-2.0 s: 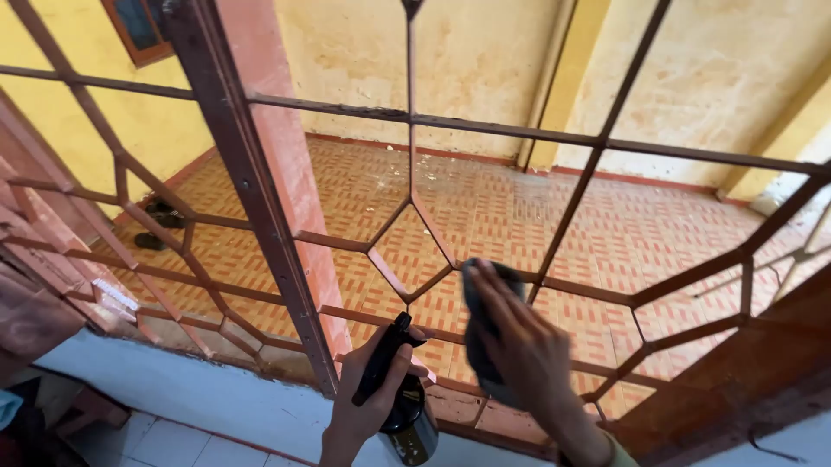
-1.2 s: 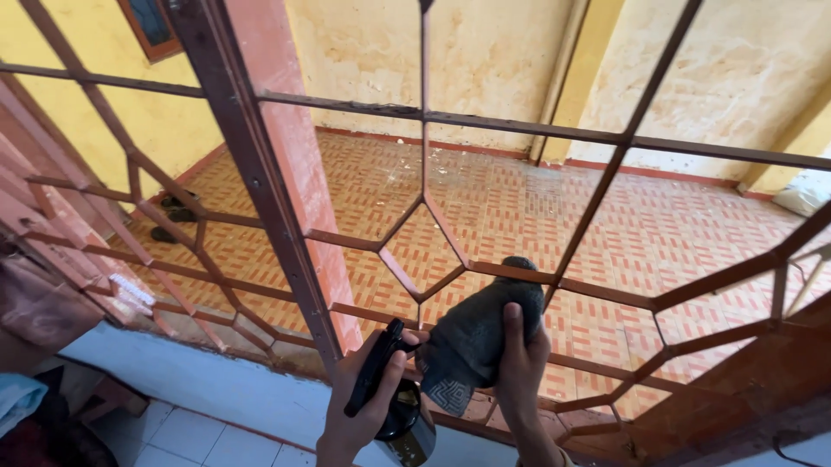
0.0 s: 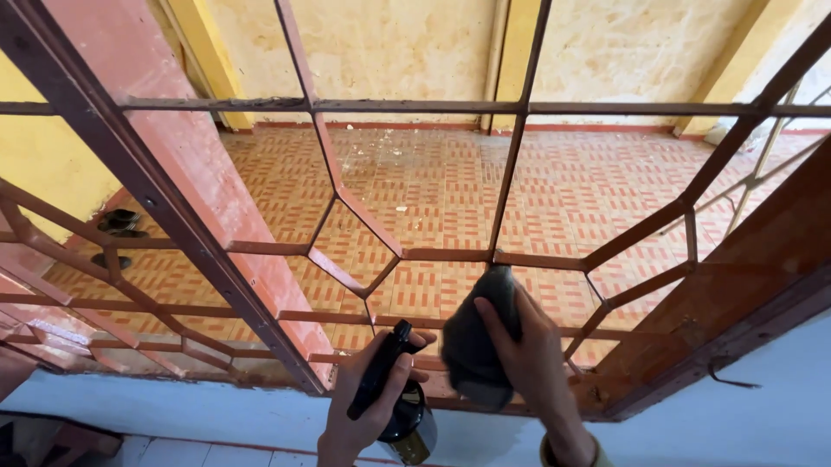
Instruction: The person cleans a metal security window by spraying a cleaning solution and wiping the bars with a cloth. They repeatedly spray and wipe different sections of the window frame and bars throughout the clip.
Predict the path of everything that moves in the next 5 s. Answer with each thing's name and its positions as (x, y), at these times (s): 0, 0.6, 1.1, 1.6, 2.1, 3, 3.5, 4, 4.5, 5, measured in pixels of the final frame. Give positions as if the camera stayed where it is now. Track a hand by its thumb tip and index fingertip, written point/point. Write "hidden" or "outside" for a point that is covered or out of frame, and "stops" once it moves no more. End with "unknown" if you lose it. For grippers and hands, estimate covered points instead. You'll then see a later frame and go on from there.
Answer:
black spray bottle: (403, 396) (444, 408) (486, 403) (499, 405) (495, 404) (483, 400) (491, 393) (499, 382) (490, 381) (491, 374)
dark gray cloth: (478, 341) (526, 383) (623, 360) (614, 360) (654, 378) (721, 385) (695, 337) (632, 376) (598, 366) (599, 375)
left hand: (407, 352)/(418, 342) (445, 365)/(455, 357) (491, 361)/(499, 353) (510, 365)/(518, 353) (507, 364)/(515, 354) (494, 360)/(506, 355) (504, 353)/(514, 348) (513, 342)/(523, 339) (502, 343)/(514, 335) (501, 335)/(511, 331)
right hand: (482, 305)/(496, 308) (511, 356)/(517, 319) (600, 313)/(609, 285) (592, 312)/(606, 280) (628, 336)/(635, 281) (720, 332)/(739, 320) (693, 308)/(721, 271) (638, 336)/(641, 289) (602, 323)/(612, 298) (610, 353)/(621, 320)

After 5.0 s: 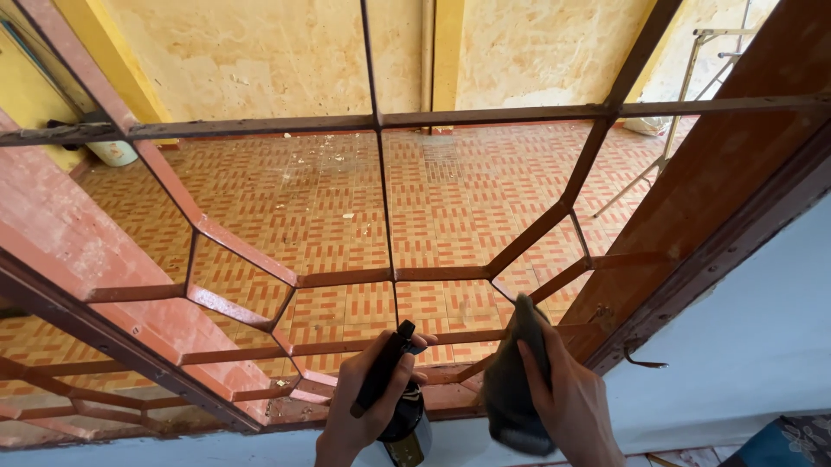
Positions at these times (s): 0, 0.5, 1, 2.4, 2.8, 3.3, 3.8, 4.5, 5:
black spray bottle: (401, 397) (416, 398) (399, 409) (422, 415) (400, 417) (352, 422) (313, 438) (311, 437) (329, 432)
dark gray cloth: (517, 376) (531, 361) (531, 387) (585, 389) (533, 377) (483, 376) (525, 368) (504, 370) (511, 379)
left hand: (408, 354)/(422, 346) (426, 356)/(438, 345) (409, 366)/(424, 355) (432, 372)/(446, 360) (412, 374)/(429, 356) (363, 377)/(385, 361) (325, 393)/(346, 376) (323, 390)/(342, 377) (345, 390)/(362, 379)
right hand: (525, 352)/(533, 317) (542, 324)/(545, 294) (536, 357)/(538, 330) (573, 352)/(583, 314) (530, 336)/(531, 318) (471, 375)/(446, 333) (507, 333)/(491, 292) (510, 336)/(499, 287) (499, 339)/(497, 294)

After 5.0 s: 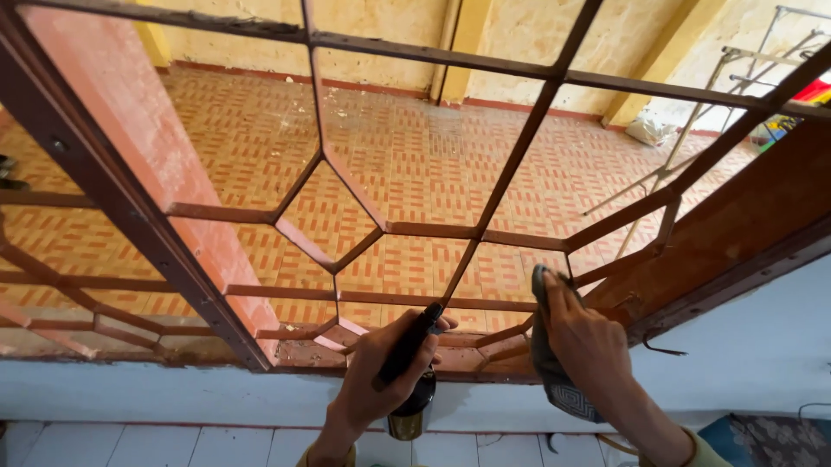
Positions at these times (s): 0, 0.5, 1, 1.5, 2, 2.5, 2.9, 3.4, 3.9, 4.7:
black spray bottle: (414, 375) (435, 357) (446, 354) (421, 359) (436, 358) (444, 363) (436, 364) (421, 368) (414, 378) (392, 389)
dark gray cloth: (556, 350) (550, 346) (542, 363) (485, 358) (523, 357) (469, 354) (530, 356) (580, 317) (678, 248) (566, 327)
left hand: (434, 339)/(445, 330) (452, 325)/(467, 316) (464, 323)/(473, 316) (436, 327)/(443, 321) (447, 325)/(455, 319) (455, 326)/(460, 321) (448, 326)/(451, 320) (430, 330)/(440, 322) (427, 339)/(439, 326) (402, 344)/(415, 330)
right hand: (548, 313)/(553, 271) (551, 318)/(552, 278) (545, 325)/(545, 295) (488, 334)/(483, 292) (525, 329)/(536, 289) (454, 324)/(463, 294) (521, 334)/(523, 307) (563, 257)/(586, 242) (678, 170)/(716, 147) (542, 259)/(561, 249)

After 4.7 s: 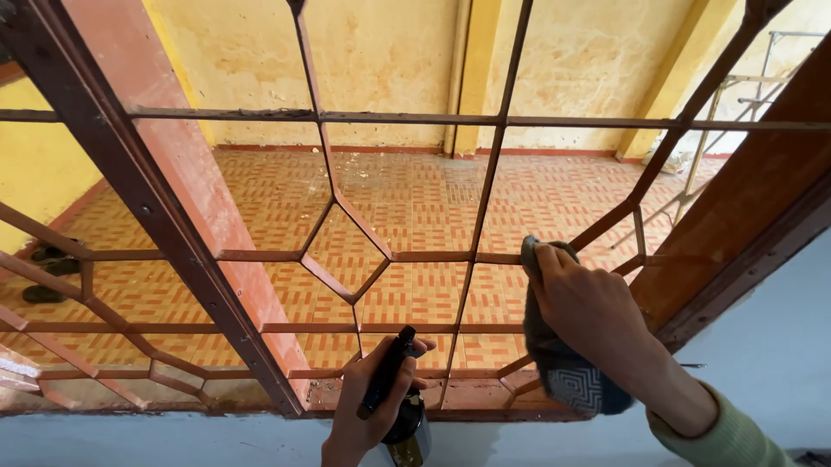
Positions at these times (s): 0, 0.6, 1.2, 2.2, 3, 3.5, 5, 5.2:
black spray bottle: (404, 401) (415, 388) (423, 387) (418, 386) (441, 363) (437, 363) (438, 369) (440, 369)
dark gray cloth: (561, 335) (508, 255) (536, 312) (517, 274) (573, 305) (536, 250) (528, 310) (533, 324)
left hand: (410, 357)/(423, 347) (421, 347)/(431, 337) (430, 347)/(439, 337) (424, 343)/(431, 336) (448, 319)/(456, 318) (440, 319)/(450, 318) (439, 327)/(450, 322) (444, 326)/(455, 320)
right hand: (530, 274)/(548, 265) (494, 208)/(504, 155) (498, 283)/(485, 232) (484, 236)/(510, 228) (566, 275)/(525, 235) (505, 189)/(507, 138) (473, 261)/(496, 242) (479, 288)/(489, 252)

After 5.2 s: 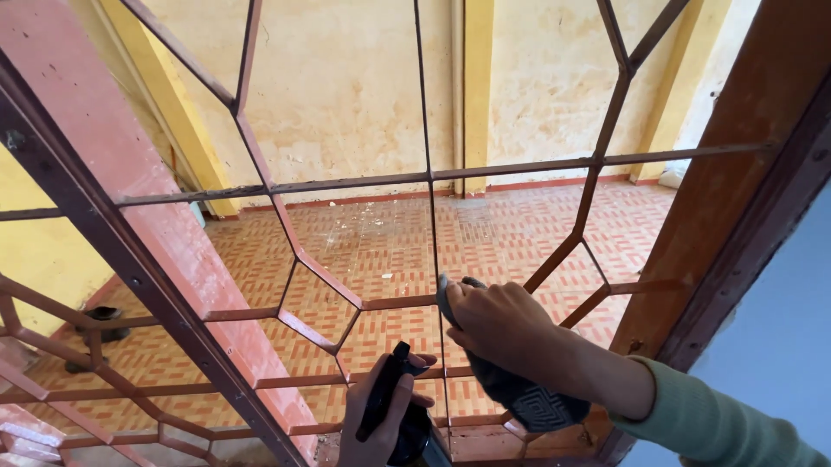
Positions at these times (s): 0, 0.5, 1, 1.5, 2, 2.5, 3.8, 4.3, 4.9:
black spray bottle: (408, 415) (431, 395) (507, 366) (532, 355) (532, 350) (531, 352) (532, 353) (542, 359) (540, 356)
dark gray cloth: (506, 363) (579, 370) (635, 280) (655, 312) (650, 295) (646, 270) (637, 269) (645, 304) (656, 260)
left hand: (408, 371)/(423, 364) (438, 360)/(450, 355) (515, 324)/(524, 320) (538, 308)/(545, 312) (537, 303)/(542, 302) (535, 307)/(543, 311) (534, 305)/(542, 307) (545, 310)/(549, 312) (544, 307)/(548, 306)
right hand: (450, 330)/(458, 293) (536, 332)/(517, 278) (613, 225)/(616, 198) (602, 268)/(591, 223) (624, 253)/(606, 200) (614, 210)/(626, 183) (617, 207)/(611, 182) (637, 265)/(596, 221) (629, 252)/(608, 211)

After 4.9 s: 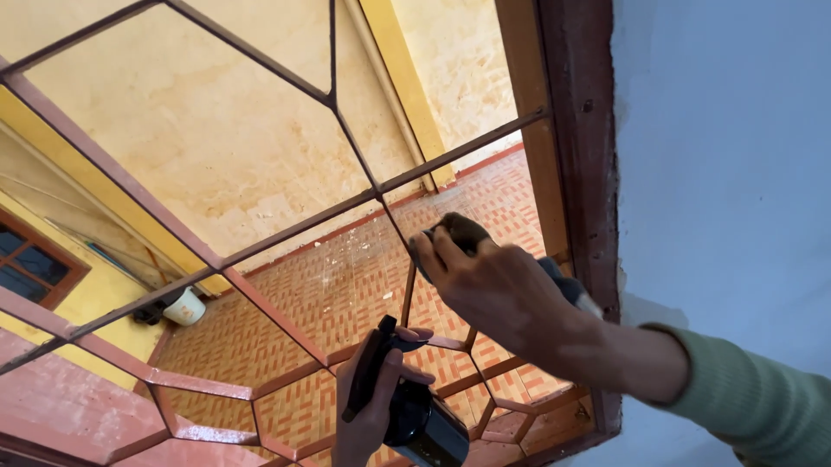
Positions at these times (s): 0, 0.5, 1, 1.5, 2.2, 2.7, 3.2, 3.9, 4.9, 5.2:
black spray bottle: (409, 400) (397, 402) (394, 415) (386, 421) (366, 434) (349, 402) (327, 394) (305, 412) (311, 439) (296, 457)
dark gray cloth: (487, 259) (479, 263) (536, 348) (586, 341) (509, 232) (504, 245) (489, 254) (500, 234) (484, 326) (386, 309)
left hand: (397, 347)/(414, 338) (382, 351)/(412, 363) (386, 362)/(404, 353) (381, 369)/(404, 358) (363, 381)/(383, 366) (355, 347)/(372, 335) (323, 345)/(345, 319) (305, 361)/(326, 342) (309, 385)/(332, 365) (292, 405)/(316, 381)
right hand: (461, 260)/(420, 228) (483, 271)/(426, 233) (479, 298)/(462, 259) (531, 299)/(525, 243) (524, 159)/(520, 163) (510, 170)/(506, 167) (487, 179)/(484, 171) (510, 154)/(500, 155) (466, 294)/(446, 252) (345, 270)/(334, 234)

